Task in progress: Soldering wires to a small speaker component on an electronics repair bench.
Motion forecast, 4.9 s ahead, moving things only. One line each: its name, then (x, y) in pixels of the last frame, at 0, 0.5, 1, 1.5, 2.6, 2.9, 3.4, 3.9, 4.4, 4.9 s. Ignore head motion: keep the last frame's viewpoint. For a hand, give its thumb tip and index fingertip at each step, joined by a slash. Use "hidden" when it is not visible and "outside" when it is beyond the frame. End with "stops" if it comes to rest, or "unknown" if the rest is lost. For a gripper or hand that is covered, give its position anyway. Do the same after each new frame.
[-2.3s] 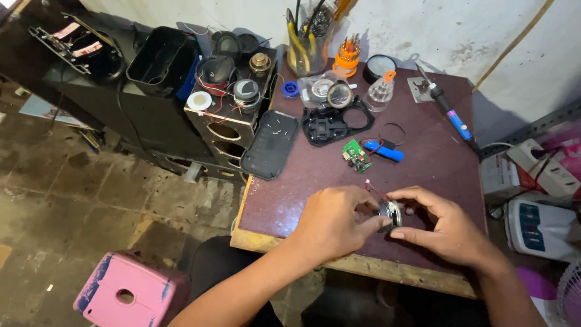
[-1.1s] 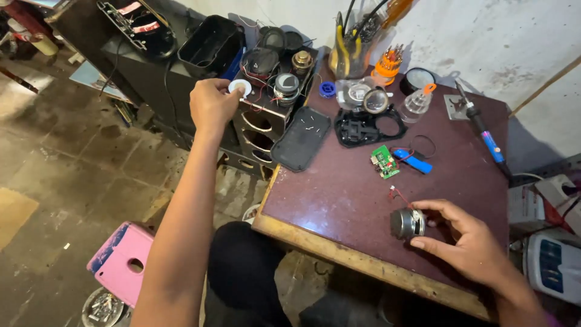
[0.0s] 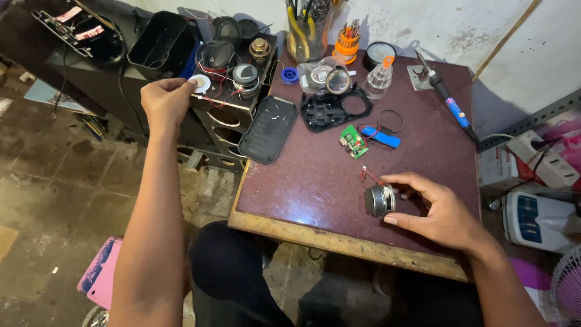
small round speaker driver with red wires: (380, 200) (380, 201) (380, 201) (381, 201) (406, 181) (394, 186) (372, 189) stops
small roll of clear tape: (338, 82) (338, 82) (338, 82) (338, 82) (347, 175) (369, 192) (359, 191) (348, 190) (359, 192) (357, 194)
left hand: (195, 81)/(189, 82) (271, 70)/(277, 66) (290, 85)/(291, 81) (293, 70)/(301, 65) (338, 169)/(330, 167) (364, 183)/(357, 183) (333, 192)/(332, 187) (360, 208)/(356, 177) (366, 209)/(357, 190) (365, 209)/(349, 200)
right hand: (387, 220)/(382, 181) (388, 220)/(383, 182) (388, 222)/(381, 182) (387, 221)/(381, 183) (404, 203)/(416, 163) (392, 206)/(401, 168) (377, 206)/(378, 170) (376, 204)/(373, 166) (385, 203)/(382, 167) (386, 208)/(381, 165)

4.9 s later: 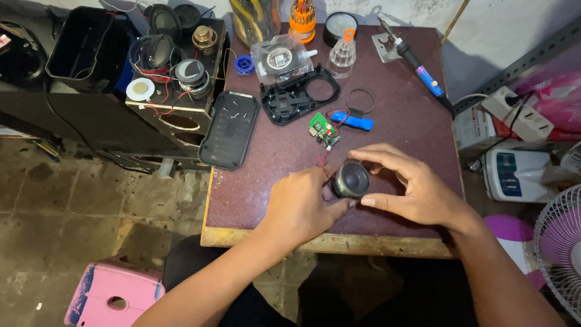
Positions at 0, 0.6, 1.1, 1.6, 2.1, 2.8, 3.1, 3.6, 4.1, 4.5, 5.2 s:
left hand: (342, 204)/(325, 198) (352, 205)/(332, 191) (345, 206)/(331, 191) (347, 207)/(334, 190) (342, 186)/(345, 174) (345, 198)/(343, 194) (342, 192)/(342, 188) (338, 186)/(338, 181) (319, 173)/(324, 165) (335, 176)/(337, 162) (355, 192)/(357, 187)

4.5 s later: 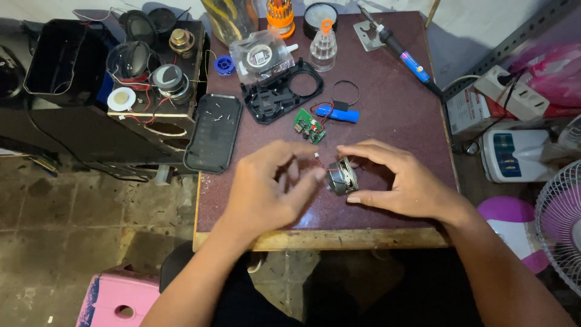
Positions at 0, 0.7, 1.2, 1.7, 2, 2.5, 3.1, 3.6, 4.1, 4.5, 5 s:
blue spool of solder wire: (225, 65) (225, 65) (225, 65) (225, 65) (225, 65) (225, 65) (225, 65) (228, 65) (230, 64) (237, 53) (338, 140)
left hand: (318, 173)/(319, 158) (340, 187)/(342, 182) (341, 186)/(342, 184) (317, 171)/(321, 164) (302, 156)/(308, 154) (278, 140)/(280, 135) (205, 86)/(208, 78) (220, 72)/(225, 64) (225, 72)/(218, 59) (239, 74)/(224, 20) (334, 155)/(332, 97)
right hand: (350, 201)/(340, 152) (352, 199)/(339, 154) (350, 199)/(339, 155) (374, 165)/(372, 125) (403, 94)/(415, 71) (403, 80)/(415, 60) (416, 67)/(422, 56) (422, 79)/(429, 66) (422, 83)/(429, 70) (422, 80)/(428, 66) (347, 159)/(353, 117)

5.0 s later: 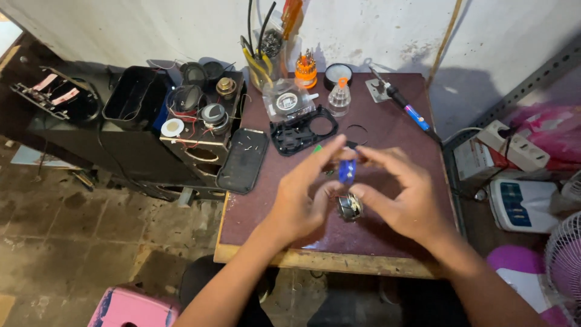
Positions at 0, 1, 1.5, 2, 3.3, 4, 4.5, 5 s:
left hand: (343, 183)/(343, 137) (348, 189)/(350, 158) (346, 181)/(345, 151) (351, 187)/(352, 176) (336, 183)/(346, 175) (337, 183)/(348, 177) (334, 179)/(342, 175) (337, 182)/(343, 177)
right hand: (354, 187)/(360, 153) (352, 181)/(352, 164) (354, 184)/(352, 173) (357, 175)/(363, 168) (354, 179)/(354, 183) (354, 181)/(356, 185) (349, 180)/(353, 179) (353, 181)/(353, 187)

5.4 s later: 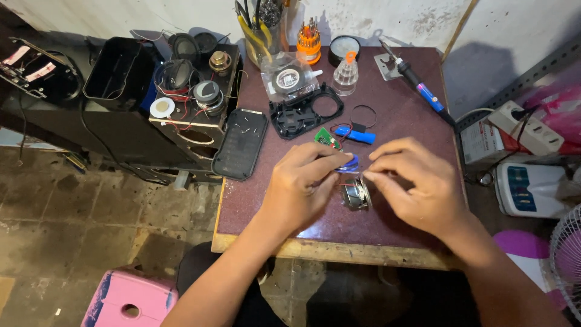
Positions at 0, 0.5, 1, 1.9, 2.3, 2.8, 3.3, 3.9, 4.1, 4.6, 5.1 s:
blue spool of solder wire: (349, 163) (324, 170) (294, 175) (269, 206) hidden hidden hidden hidden hidden hidden hidden
blue and black soldering iron: (418, 85) (418, 85) (418, 85) (418, 85) (418, 85) (418, 85) (418, 85) (418, 85) (418, 85) (420, 86) (412, 75)
left hand: (340, 170)/(349, 160) (333, 171)/(338, 158) (300, 186)/(299, 185) (267, 219)/(261, 195) (329, 178)/(330, 138) (339, 157)/(344, 162) (344, 163)/(349, 162) (329, 156)/(335, 160) (329, 157)/(333, 162) (330, 158)/(333, 164) (331, 163)/(333, 167)
right hand: (369, 169)/(370, 171) (394, 161)/(399, 161) (461, 145)/(461, 143) (415, 177)/(419, 171) (387, 185)/(391, 183) (373, 173)/(379, 171) (372, 172)/(380, 172) (381, 155)/(380, 151) (397, 137)/(397, 131) (428, 94)/(436, 88) (410, 86)/(416, 77)

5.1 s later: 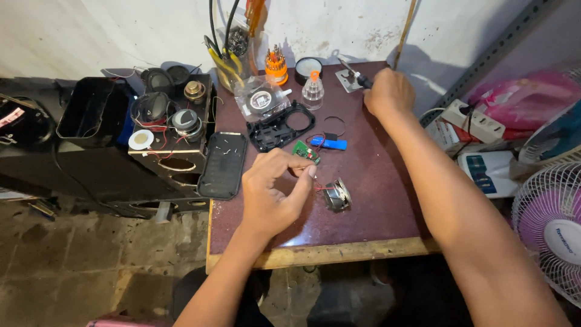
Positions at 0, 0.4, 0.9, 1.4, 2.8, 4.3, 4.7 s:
blue and black soldering iron: (370, 85) (380, 85) (397, 107) (407, 122) (407, 206) (436, 159) (426, 146)
left hand: (312, 168)/(314, 170) (309, 167)/(312, 171) (307, 164)/(311, 168) (302, 161)/(305, 166) (328, 187)/(326, 188) (332, 182)/(329, 188) (326, 186)/(324, 189)
right hand: (370, 95)/(374, 87) (378, 89)/(377, 80) (389, 114)/(395, 99) (397, 130)/(400, 112) (404, 220)/(407, 207) (444, 160)/(439, 154) (428, 155)/(446, 145)

